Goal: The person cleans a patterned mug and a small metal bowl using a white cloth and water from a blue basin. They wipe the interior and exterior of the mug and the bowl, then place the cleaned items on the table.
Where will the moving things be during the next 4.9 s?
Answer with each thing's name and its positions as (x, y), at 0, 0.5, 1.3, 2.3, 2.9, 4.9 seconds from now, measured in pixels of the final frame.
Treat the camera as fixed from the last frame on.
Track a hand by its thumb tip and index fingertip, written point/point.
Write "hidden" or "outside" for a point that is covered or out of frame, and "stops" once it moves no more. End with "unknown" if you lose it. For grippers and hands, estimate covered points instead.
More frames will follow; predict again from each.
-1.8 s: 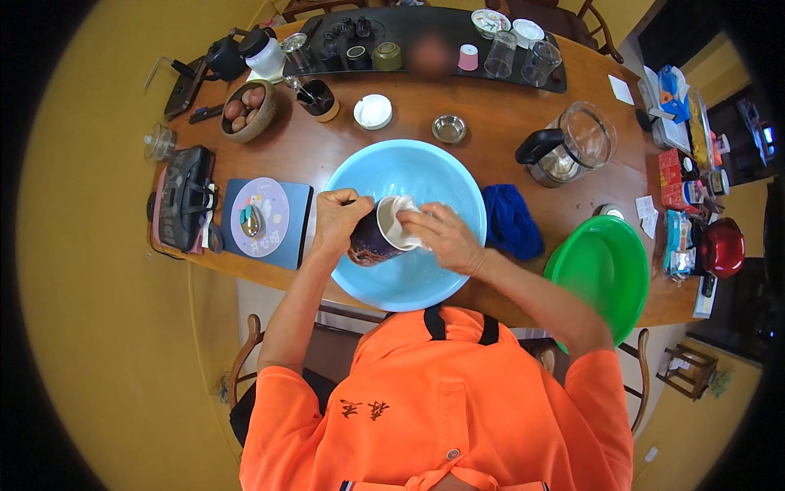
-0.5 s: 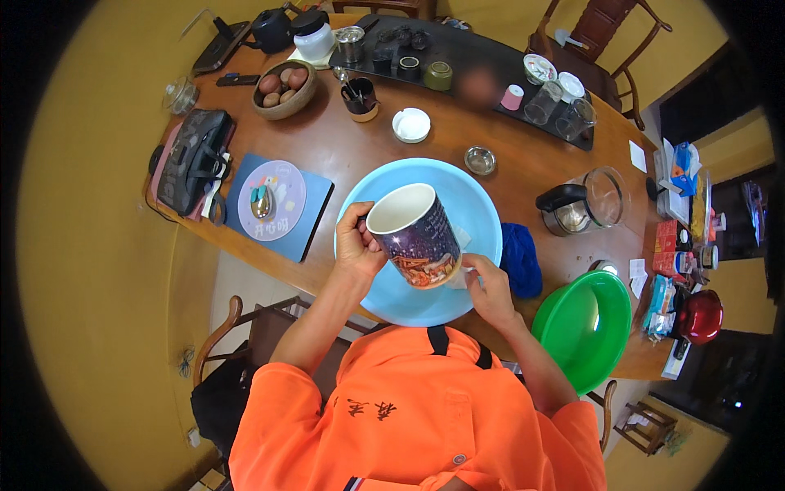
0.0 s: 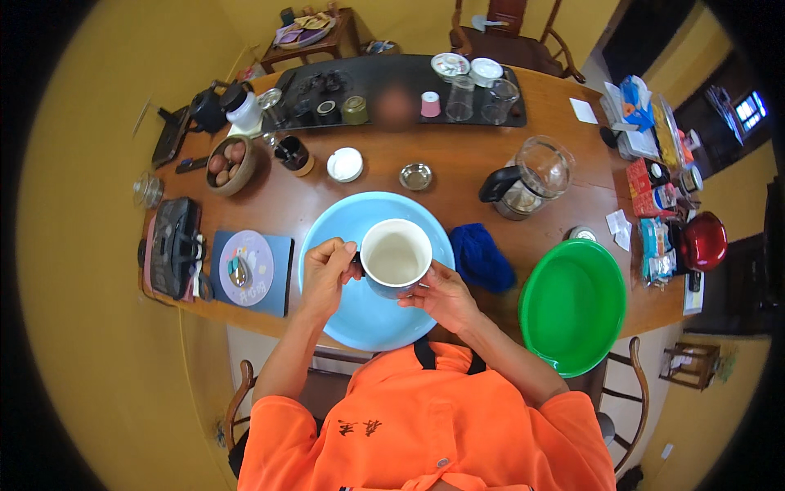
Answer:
dark patterned mug: (395, 258) (418, 220) (468, 146) (474, 154) stops
round black and steel kettle lid: (581, 234) (581, 234) (581, 234) (611, 225) (511, 256) (475, 272)
left hand: (352, 244)/(344, 272) (375, 219)/(371, 247) (439, 150)/(440, 163) (435, 171)/(436, 168) (491, 238)/(511, 249) (457, 239)/(496, 240)
right hand: (429, 268)/(408, 255) (453, 242)/(442, 229) (597, 251)/(598, 244) (616, 227)/(616, 224) (517, 274)/(528, 265) (523, 297)/(527, 280)

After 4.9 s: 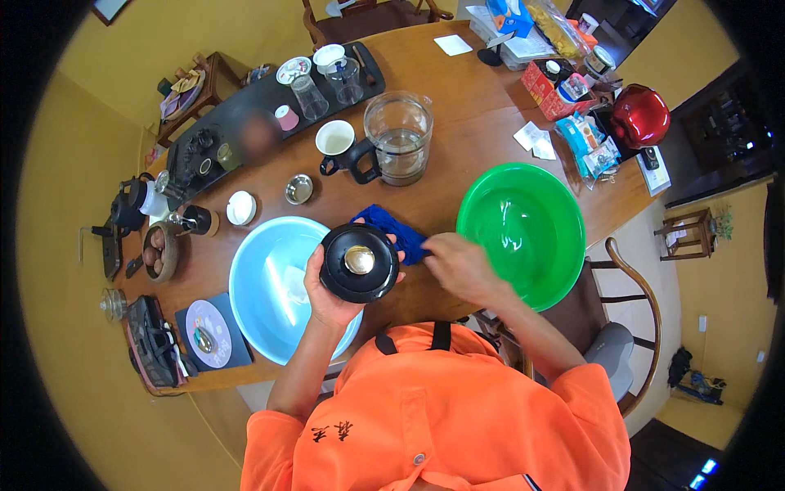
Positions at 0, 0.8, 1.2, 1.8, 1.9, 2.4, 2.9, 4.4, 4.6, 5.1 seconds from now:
round black and steel kettle lid: (359, 261) (366, 252) (361, 251) (379, 261) (382, 254) (383, 255) (371, 232) (368, 252) (358, 247) (360, 254)
dark blue cloth: (395, 232) (405, 245) (415, 261) (392, 253) (407, 249) (403, 248) (387, 262) (389, 242) (383, 252) (392, 246)
left hand: (315, 242)/(365, 222) (335, 232)/(370, 217) (335, 232)/(362, 215) (371, 225)/(394, 221) (373, 233)/(390, 226) (369, 229)/(395, 218) (354, 233)/(378, 213) (358, 236)/(372, 214) (336, 231)/(363, 210) (338, 240)/(358, 216)
right hand: (437, 259)/(433, 241) (403, 256)/(413, 231) (428, 255)/(428, 227) (393, 249)/(387, 229) (408, 241)/(404, 221) (402, 244)/(397, 223) (396, 258)/(391, 235) (393, 239)/(396, 217) (385, 273)/(383, 255) (404, 251)/(404, 232)

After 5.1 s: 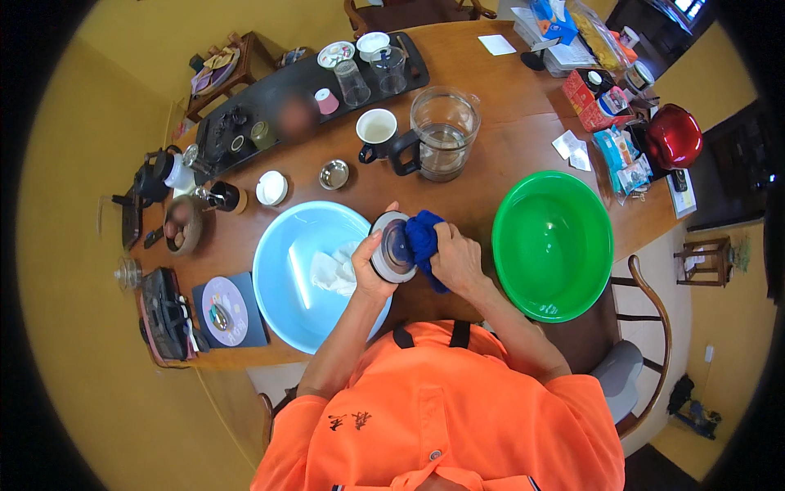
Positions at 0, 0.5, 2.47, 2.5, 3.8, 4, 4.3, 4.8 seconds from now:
round black and steel kettle lid: (394, 247) (383, 242) (478, 103) (476, 103) (440, 112) (444, 116) (430, 113) (63, 211)
dark blue cloth: (424, 242) (443, 265) (451, 269) stops
glass kettle with black handle: (443, 134) (443, 134) (443, 134) (443, 134) (441, 140) (446, 141) (441, 148) (135, 176)
left hand: (374, 231)/(396, 208) (348, 230)/(387, 197) (475, 151)/(470, 97) (474, 152)/(469, 99) (412, 159)/(402, 147) (434, 167)/(423, 169) (437, 171)/(428, 181) (141, 236)/(150, 246)
right hand: (437, 248)/(439, 229) (457, 258)/(456, 245) (482, 256)/(475, 250) (482, 256)/(474, 250) (466, 228)/(458, 222) (475, 234)/(467, 228) (484, 240)/(477, 236) (436, 230)/(424, 220)

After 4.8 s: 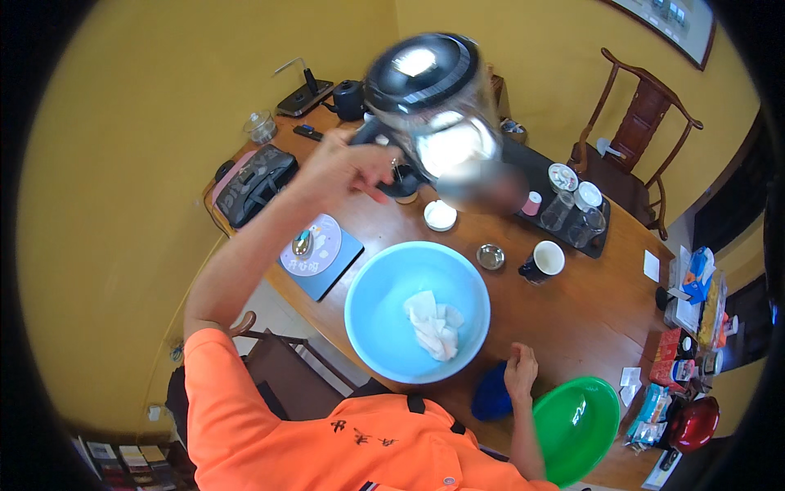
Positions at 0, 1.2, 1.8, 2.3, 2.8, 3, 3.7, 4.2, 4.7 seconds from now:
round black and steel kettle lid: (421, 70) (325, 85) (332, 92) (333, 90) (327, 96) (322, 98) (334, 97) stops
glass kettle with black handle: (439, 119) (331, 106) (340, 108) (342, 107) (335, 114) (331, 117) (339, 117) stops
left hand: (394, 155)/(386, 167) (326, 115)/(324, 120) (333, 120)/(330, 126) (333, 117)/(329, 122) (328, 121)/(325, 126) (321, 122)/(315, 126) (370, 243)/(374, 236) (413, 333)/(428, 310) (418, 332)/(429, 319)
right hand: (515, 358)/(516, 346) (489, 362)/(516, 339) (498, 362)/(520, 341) (499, 365)/(520, 343) (496, 361)/(518, 339) (494, 359)/(517, 337) (493, 324)/(494, 318) (439, 338)/(441, 331) (449, 311)/(446, 306)

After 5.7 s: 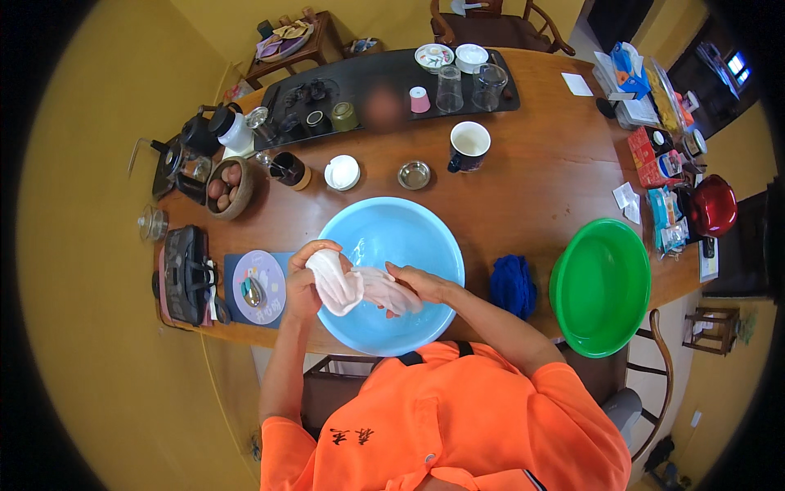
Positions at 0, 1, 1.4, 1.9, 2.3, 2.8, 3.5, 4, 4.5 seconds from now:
white cloth: (356, 286) (382, 292) (385, 283) (379, 266) (371, 295) (380, 292) (361, 240) (364, 268) (373, 261)
left hand: (326, 276)/(339, 249) (362, 257)/(375, 257) (387, 262)/(384, 261) (387, 259)/(382, 254) (328, 259)/(357, 237) (375, 255)/(384, 249) (360, 233)/(365, 230) (351, 247)/(358, 242) (356, 251)/(362, 242)
right hand: (389, 260)/(374, 293) (382, 285)/(366, 293) (374, 303)/(378, 300) (373, 306)/(379, 292) (387, 279)/(353, 305) (371, 304)/(372, 300) (361, 275)/(374, 259) (356, 283)/(360, 250) (372, 272)/(382, 245)

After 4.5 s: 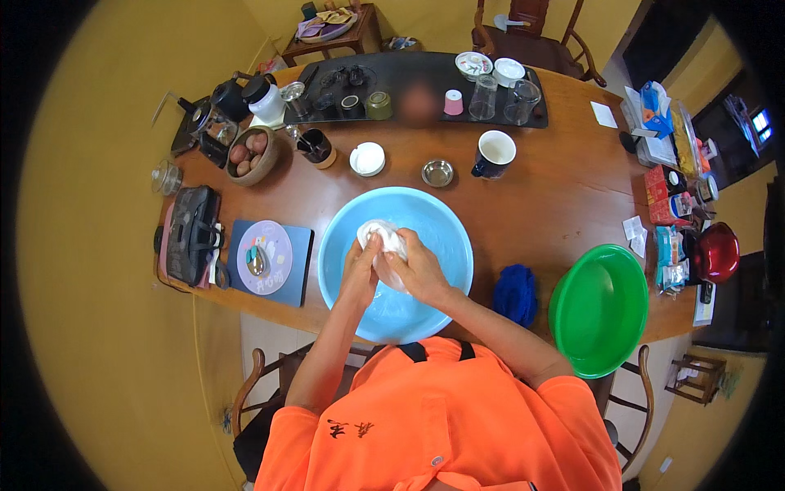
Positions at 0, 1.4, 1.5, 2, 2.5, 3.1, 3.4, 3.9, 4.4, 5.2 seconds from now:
dark patterned mug: (494, 153) (494, 153) (494, 153) (494, 153) (494, 153) (507, 164) (530, 202) (521, 235) (521, 225) (519, 257)
white cloth: (385, 248) (399, 292) (400, 283) (414, 278) (506, 275) (561, 264) (551, 220) (525, 261) (571, 201) (537, 245)
left hand: (372, 233)/(378, 227) (377, 260)/(409, 261) (374, 263)/(395, 258) (399, 256)/(422, 239) (473, 179)/(465, 168) (489, 178)/(480, 184) (515, 218)/(507, 206) (528, 263)/(517, 251) (528, 217)/(515, 213) (526, 246)/(515, 237)
right hand: (385, 256)/(398, 233) (403, 277)/(389, 294) (405, 276)/(397, 283) (411, 303)/(417, 271) (530, 269)/(506, 249) (580, 264)/(568, 246) (558, 234)/(566, 218) (513, 258)/(526, 240) (540, 231)/(543, 211) (527, 287)/(530, 279)

